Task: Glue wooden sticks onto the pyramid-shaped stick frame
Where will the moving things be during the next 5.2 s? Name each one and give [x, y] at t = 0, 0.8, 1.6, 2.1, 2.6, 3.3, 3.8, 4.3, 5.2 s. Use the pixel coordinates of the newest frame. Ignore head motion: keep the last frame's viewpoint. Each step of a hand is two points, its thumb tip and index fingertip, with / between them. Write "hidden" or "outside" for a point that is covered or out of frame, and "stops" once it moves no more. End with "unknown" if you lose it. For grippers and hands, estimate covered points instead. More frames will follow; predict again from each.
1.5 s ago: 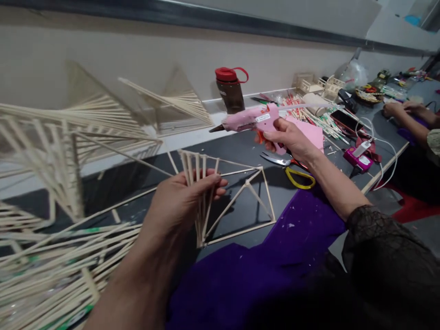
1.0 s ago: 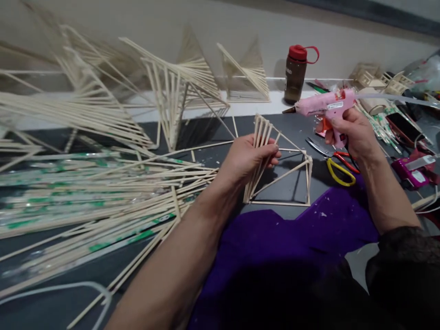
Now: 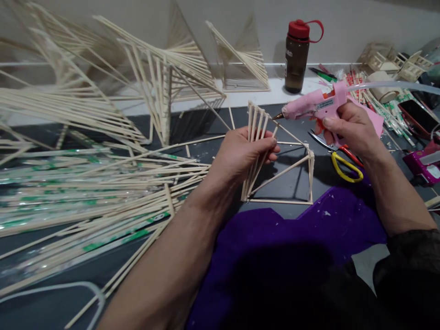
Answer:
pink hot glue gun: [321, 103] [320, 102] [319, 103] [320, 103] [320, 103] [320, 104] [321, 104] [327, 98] [358, 115]
right hand: [320, 116]/[316, 119] [319, 117]/[318, 122] [317, 119]/[319, 124] [318, 118]/[317, 123] [317, 120]/[318, 124] [316, 119]/[318, 123] [317, 119]/[317, 122] [325, 114]/[323, 115] [353, 120]/[356, 124]

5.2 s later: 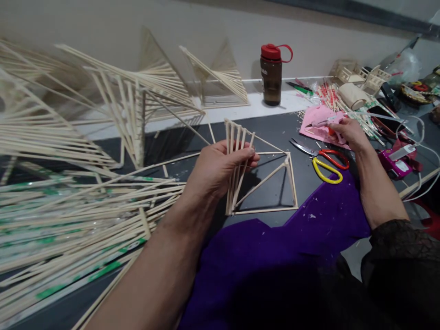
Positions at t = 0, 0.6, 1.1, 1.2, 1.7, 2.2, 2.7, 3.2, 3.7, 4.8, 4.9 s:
right hand: [327, 127]/[331, 130] [332, 132]/[340, 137] [270, 129]/[266, 133] [258, 126]/[255, 132] [244, 128]/[242, 134] [241, 130]/[246, 139] [240, 131]/[246, 140] [240, 131]/[248, 141] [242, 130]/[249, 142] [242, 130]/[250, 143] [243, 127]/[252, 144]

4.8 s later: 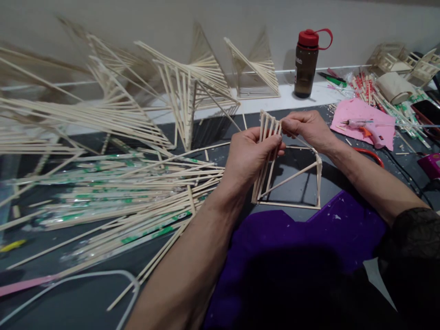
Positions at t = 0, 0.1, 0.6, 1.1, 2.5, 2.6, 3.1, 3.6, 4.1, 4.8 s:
pyramid-shaped wooden stick frame: [285, 164] [284, 164] [284, 164] [283, 164] [285, 166] [285, 167] [286, 166] [290, 164] [299, 165] [299, 165]
left hand: [283, 138]/[282, 139] [283, 138]/[282, 138] [284, 137]/[283, 138] [282, 137]/[282, 137] [275, 176]/[274, 165] [273, 176]/[272, 167] [273, 178]/[270, 169] [278, 180]/[276, 171] [288, 179]/[285, 172] [288, 178]/[287, 175]

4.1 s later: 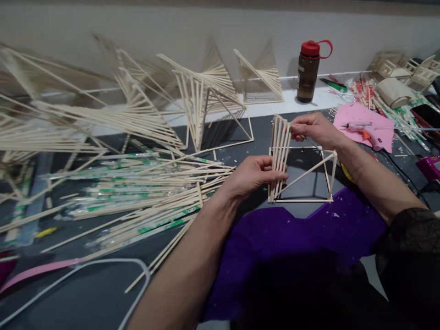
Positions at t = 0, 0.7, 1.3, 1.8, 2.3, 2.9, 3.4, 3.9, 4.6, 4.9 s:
pyramid-shaped wooden stick frame: [299, 165] [299, 165] [300, 164] [301, 163] [296, 157] [278, 147] [281, 147] stops
left hand: [289, 177]/[286, 171] [289, 177]/[288, 174] [285, 186]/[288, 180] [287, 182]/[282, 176] [287, 174]/[284, 168] [285, 161]/[278, 155] [285, 162]/[278, 156] stops
right hand: [285, 129]/[286, 134] [284, 128]/[286, 137] [285, 128]/[286, 136] [285, 127]/[288, 135] [304, 101]/[300, 104] [295, 170]/[297, 177] [280, 173]/[284, 177] [281, 174]/[283, 178] [284, 177]/[284, 179] [282, 179]/[283, 176]

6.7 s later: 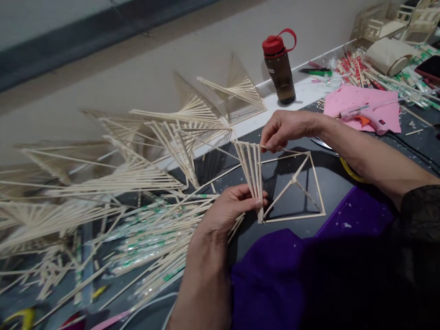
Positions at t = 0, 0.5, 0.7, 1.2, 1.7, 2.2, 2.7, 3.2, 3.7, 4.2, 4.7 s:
right hand: [265, 152]/[264, 154] [254, 149]/[259, 158] [252, 149]/[259, 156] [251, 147]/[258, 156] [250, 147]/[259, 155] [252, 147]/[260, 155] [252, 146]/[259, 155] [251, 144]/[260, 153] [249, 147]/[263, 153] [248, 145]/[266, 152] [246, 141]/[267, 151]

